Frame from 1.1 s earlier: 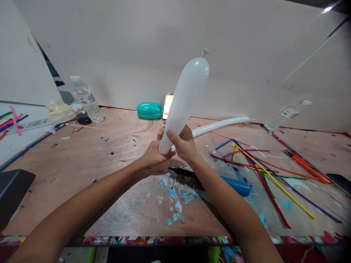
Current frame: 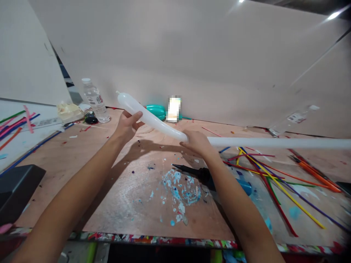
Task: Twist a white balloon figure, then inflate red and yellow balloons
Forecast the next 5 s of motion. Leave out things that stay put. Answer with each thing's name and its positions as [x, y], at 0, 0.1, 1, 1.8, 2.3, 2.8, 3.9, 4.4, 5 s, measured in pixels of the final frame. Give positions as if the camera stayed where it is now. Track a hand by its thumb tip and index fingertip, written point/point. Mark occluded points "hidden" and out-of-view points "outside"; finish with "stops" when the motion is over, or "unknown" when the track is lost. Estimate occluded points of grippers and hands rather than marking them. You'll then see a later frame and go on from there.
long white balloon: [217, 142] [218, 139] [219, 142] [221, 140] [222, 144] [222, 141] [225, 147] [224, 145] [221, 141]
left hand: [142, 112]/[140, 107] [140, 112]/[138, 107] [154, 125]/[153, 116] [156, 129]/[154, 123] [160, 135]/[160, 127] [160, 141]/[163, 129] [162, 139]/[161, 138] [163, 140]/[164, 142] [164, 145]/[166, 147]
right hand: [183, 143]/[182, 137] [186, 142]/[186, 137] [184, 140]/[184, 135] [185, 143]/[185, 135] [171, 145]/[170, 134] [174, 144]/[171, 134] [175, 143]/[171, 140] [171, 146]/[169, 144] [170, 148]/[167, 146]

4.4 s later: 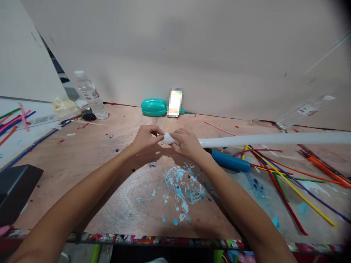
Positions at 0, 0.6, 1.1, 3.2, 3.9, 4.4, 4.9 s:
long white balloon: [230, 141] [228, 137] [227, 143] hidden [213, 153] [253, 168] [276, 203]
left hand: [164, 137]/[165, 138] [165, 141]/[168, 143] [165, 136]/[166, 136] [134, 136]/[136, 113] [128, 155]/[124, 149] [163, 152]/[165, 146] [171, 146]/[172, 143]

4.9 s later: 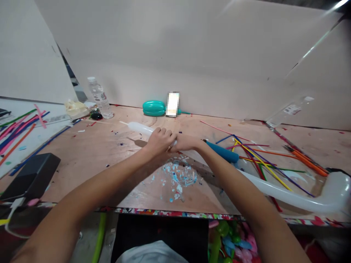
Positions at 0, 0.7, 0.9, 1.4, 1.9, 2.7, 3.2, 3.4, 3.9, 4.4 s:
long white balloon: [250, 179] [215, 143] [214, 143] [218, 142] [210, 126] [209, 131] [208, 121] [211, 130] [205, 132] [209, 127]
left hand: [168, 139]/[169, 137] [167, 136]/[167, 136] [166, 140]/[165, 137] [167, 139]/[163, 134] [170, 129]/[166, 139] [165, 129]/[166, 128] [167, 130]/[164, 133] [167, 131]/[165, 128] [164, 136]/[162, 132] [159, 135]/[157, 128]

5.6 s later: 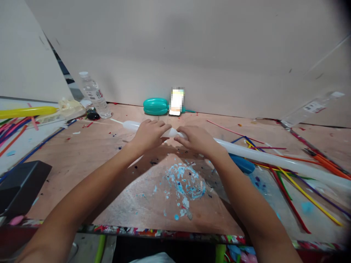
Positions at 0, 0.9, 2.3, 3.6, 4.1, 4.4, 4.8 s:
long white balloon: [233, 148] [236, 147] [189, 129] [175, 146] [165, 147] [164, 147] [164, 141]
left hand: [167, 138]/[169, 128] [165, 131]/[166, 123] [157, 134]/[161, 124] [146, 111]/[157, 95] [142, 114]/[153, 93] [142, 116]/[153, 93] [149, 121]/[154, 95]
right hand: [176, 137]/[177, 134] [178, 132]/[179, 125] [181, 133]/[187, 122] [167, 134]/[160, 129] [165, 144]/[163, 155] [166, 141]/[160, 155] [160, 141]/[159, 144]

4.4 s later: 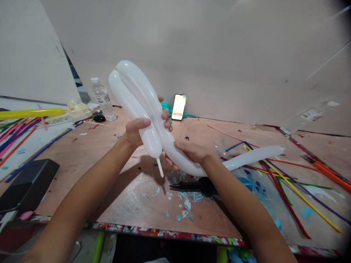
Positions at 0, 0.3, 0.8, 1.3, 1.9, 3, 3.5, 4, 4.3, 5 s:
long white balloon: [170, 148] [170, 143] [166, 132] [169, 123] [195, 83] [187, 183] [190, 207] [203, 204] [211, 197] [204, 212]
left hand: [153, 120]/[161, 99] [159, 125]/[163, 102] [156, 108]/[156, 100] [157, 116]/[156, 96] [139, 34]/[138, 2] [175, 164]/[177, 152] [187, 196]/[200, 166] [175, 206]/[192, 182] [200, 227]/[209, 173] [206, 230]/[213, 188]
right hand: [172, 143]/[166, 156] [166, 143]/[165, 146] [171, 135]/[172, 132] [176, 130]/[176, 123] [189, 100]/[193, 73] [191, 188]/[192, 183] [191, 194]/[187, 218] unknown

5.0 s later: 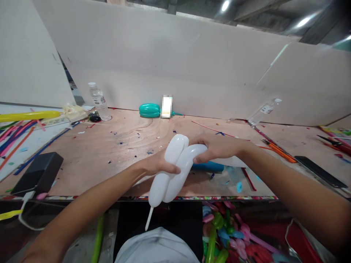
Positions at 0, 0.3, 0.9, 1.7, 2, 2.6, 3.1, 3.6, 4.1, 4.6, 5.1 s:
long white balloon: [181, 167] [182, 170] [167, 154] [167, 134] [175, 161] [167, 151] [174, 139] [174, 139] [173, 145] [169, 147] [172, 152]
left hand: [181, 173]/[188, 154] [177, 179]/[189, 151] [151, 135]/[157, 132] [127, 85]/[134, 72] [144, 95]/[160, 80] [152, 112]/[159, 101] [184, 147]/[188, 153] [174, 142]/[180, 148] [174, 148]/[177, 155] [169, 148]/[174, 156] [175, 153]/[177, 163]
right hand: [195, 162]/[186, 157] [198, 172]/[186, 167] [196, 152]/[193, 147] [183, 168]/[185, 158] [177, 150]/[166, 153] [162, 169]/[164, 158] [175, 151]/[171, 151] [178, 150]/[173, 150] [183, 152]/[178, 153] [179, 151]/[174, 150] [175, 152]/[176, 145]

